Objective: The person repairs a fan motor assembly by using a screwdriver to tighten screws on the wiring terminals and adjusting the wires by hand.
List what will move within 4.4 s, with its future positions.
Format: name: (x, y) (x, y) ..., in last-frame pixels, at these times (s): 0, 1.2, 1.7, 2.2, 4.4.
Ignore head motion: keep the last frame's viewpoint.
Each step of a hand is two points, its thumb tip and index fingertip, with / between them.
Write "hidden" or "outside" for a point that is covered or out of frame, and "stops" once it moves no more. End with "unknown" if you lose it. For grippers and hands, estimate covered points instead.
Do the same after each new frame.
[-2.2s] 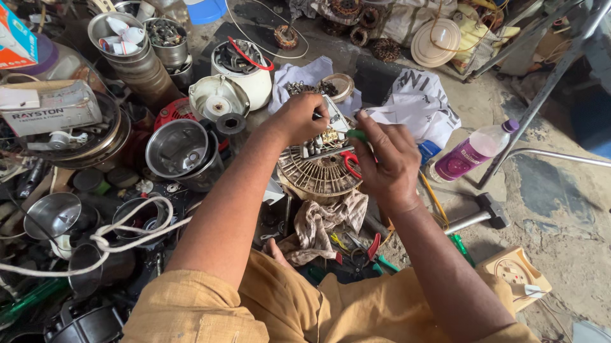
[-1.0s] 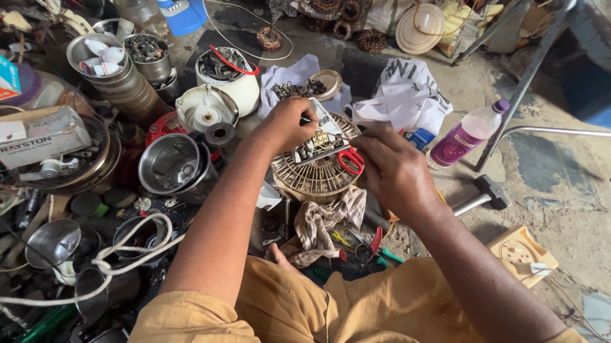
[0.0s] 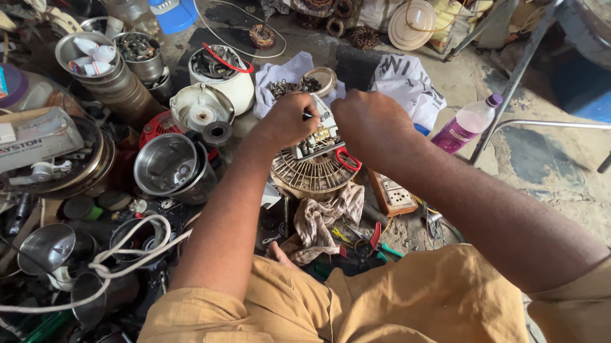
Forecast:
left hand: (314, 121)/(313, 119) (313, 119)/(311, 116) (314, 122)/(315, 119) (313, 123)/(313, 121) (307, 129)/(297, 122)
right hand: (345, 133)/(348, 121) (349, 130)/(348, 123) (350, 124)/(347, 120) (343, 124)/(351, 132) (356, 283)/(358, 276)

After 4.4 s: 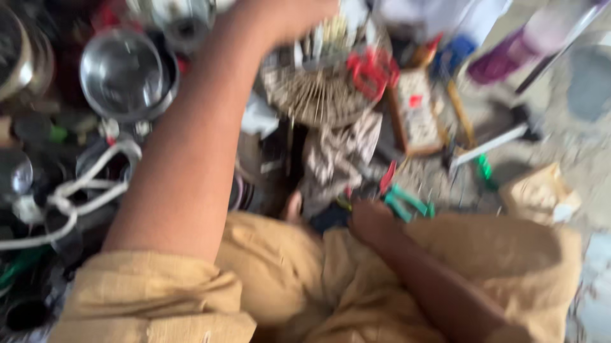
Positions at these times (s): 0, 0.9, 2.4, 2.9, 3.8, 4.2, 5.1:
white appliance assembly with wiring terminals: (329, 36) (343, 17) (338, 22) (329, 30) (341, 18) (347, 1) outside
yellow-handled screwdriver: hidden (403, 31) hidden hidden hidden (396, 6) outside
left hand: (325, 13)/(311, 1) (338, 3)/outside (340, 4)/outside (337, 5)/outside outside outside outside
right hand: (356, 215)/(359, 207) (401, 47)/(414, 21) (377, 17)/(396, 15) (382, 29)/(384, 21) (418, 13)/outside (375, 20)/outside outside

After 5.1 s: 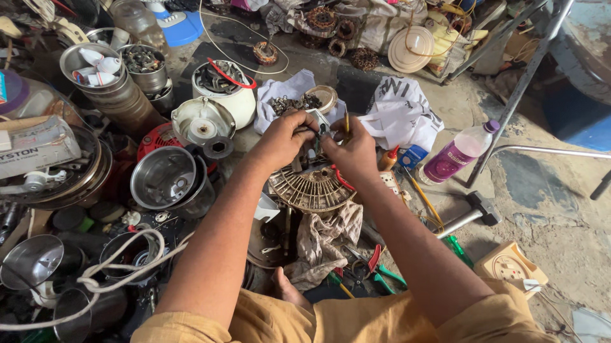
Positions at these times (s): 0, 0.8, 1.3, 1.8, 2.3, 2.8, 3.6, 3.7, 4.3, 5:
yellow-handled screwdriver: (347, 128) (347, 128) (355, 128) (349, 140) (349, 141) (342, 144) (354, 137) stops
right hand: (325, 139)/(334, 130) (326, 143)/(329, 138) (334, 140)/(335, 135) (335, 148)/(330, 142) (334, 148)/(334, 141) (318, 151)/(324, 143) (332, 136)/(327, 131) (331, 137)/(328, 132) (329, 135)/(327, 136) (326, 136)/(328, 132)

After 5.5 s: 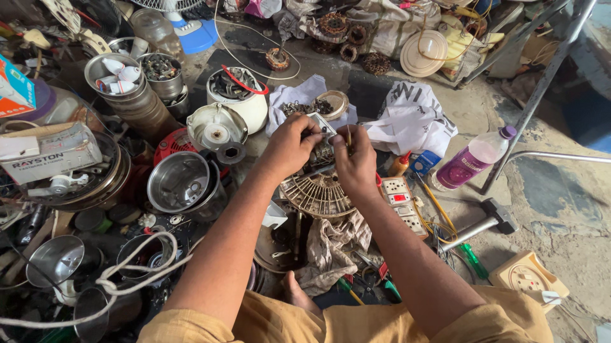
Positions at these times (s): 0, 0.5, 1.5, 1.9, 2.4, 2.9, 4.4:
yellow-handled screwdriver: (348, 137) (346, 140) (351, 140) (335, 142) (357, 146) stops
left hand: (319, 137)/(315, 133) (319, 135)/(313, 131) (317, 139)/(312, 132) (317, 136)/(312, 130) (313, 138)/(316, 132) (307, 141)/(316, 137) (312, 144)/(320, 140)
right hand: (337, 139)/(340, 137) (330, 143)/(334, 141) (329, 142)/(332, 142) (328, 139)/(334, 140) (339, 144)/(340, 134) (338, 149)/(338, 139) (340, 151)/(341, 142)

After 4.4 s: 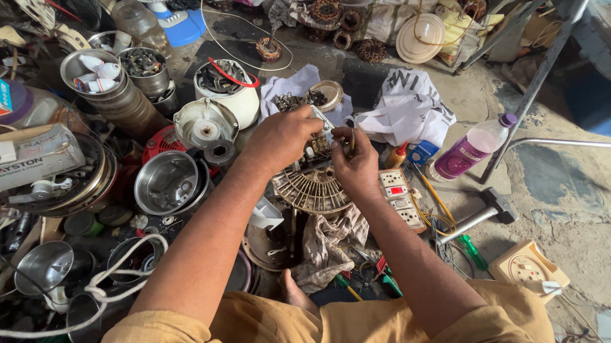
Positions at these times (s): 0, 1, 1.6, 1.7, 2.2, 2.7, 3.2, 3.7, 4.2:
yellow-handled screwdriver: (352, 141) (374, 164) (343, 152) (344, 152) hidden hidden hidden (348, 130) (340, 139)
right hand: (335, 143)/(336, 134) (365, 170)/(367, 146) (347, 157)/(343, 148) (351, 157)/(343, 148) (349, 149)/(346, 145) (349, 147)/(349, 145) (363, 151)/(366, 142) (351, 137)/(344, 131) (337, 153)/(326, 135)

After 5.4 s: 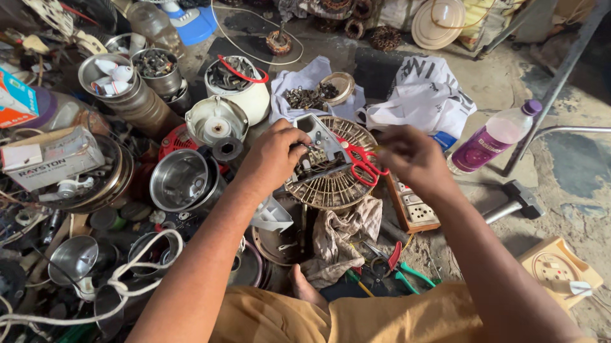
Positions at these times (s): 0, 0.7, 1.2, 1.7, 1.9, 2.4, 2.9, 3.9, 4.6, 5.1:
yellow-handled screwdriver: hidden (376, 151) (372, 150) (359, 146) (357, 140) (356, 141) (357, 141) (336, 192) (350, 162) (352, 176)
right hand: (385, 156)/(383, 143) (391, 139)/(385, 140) (383, 139)/(380, 140) (376, 131)/(364, 135) (372, 124)/(358, 131) (372, 123)/(356, 130) (374, 122)/(360, 129) (330, 194)/(330, 182) (345, 176)/(338, 169) (346, 182)/(344, 174)

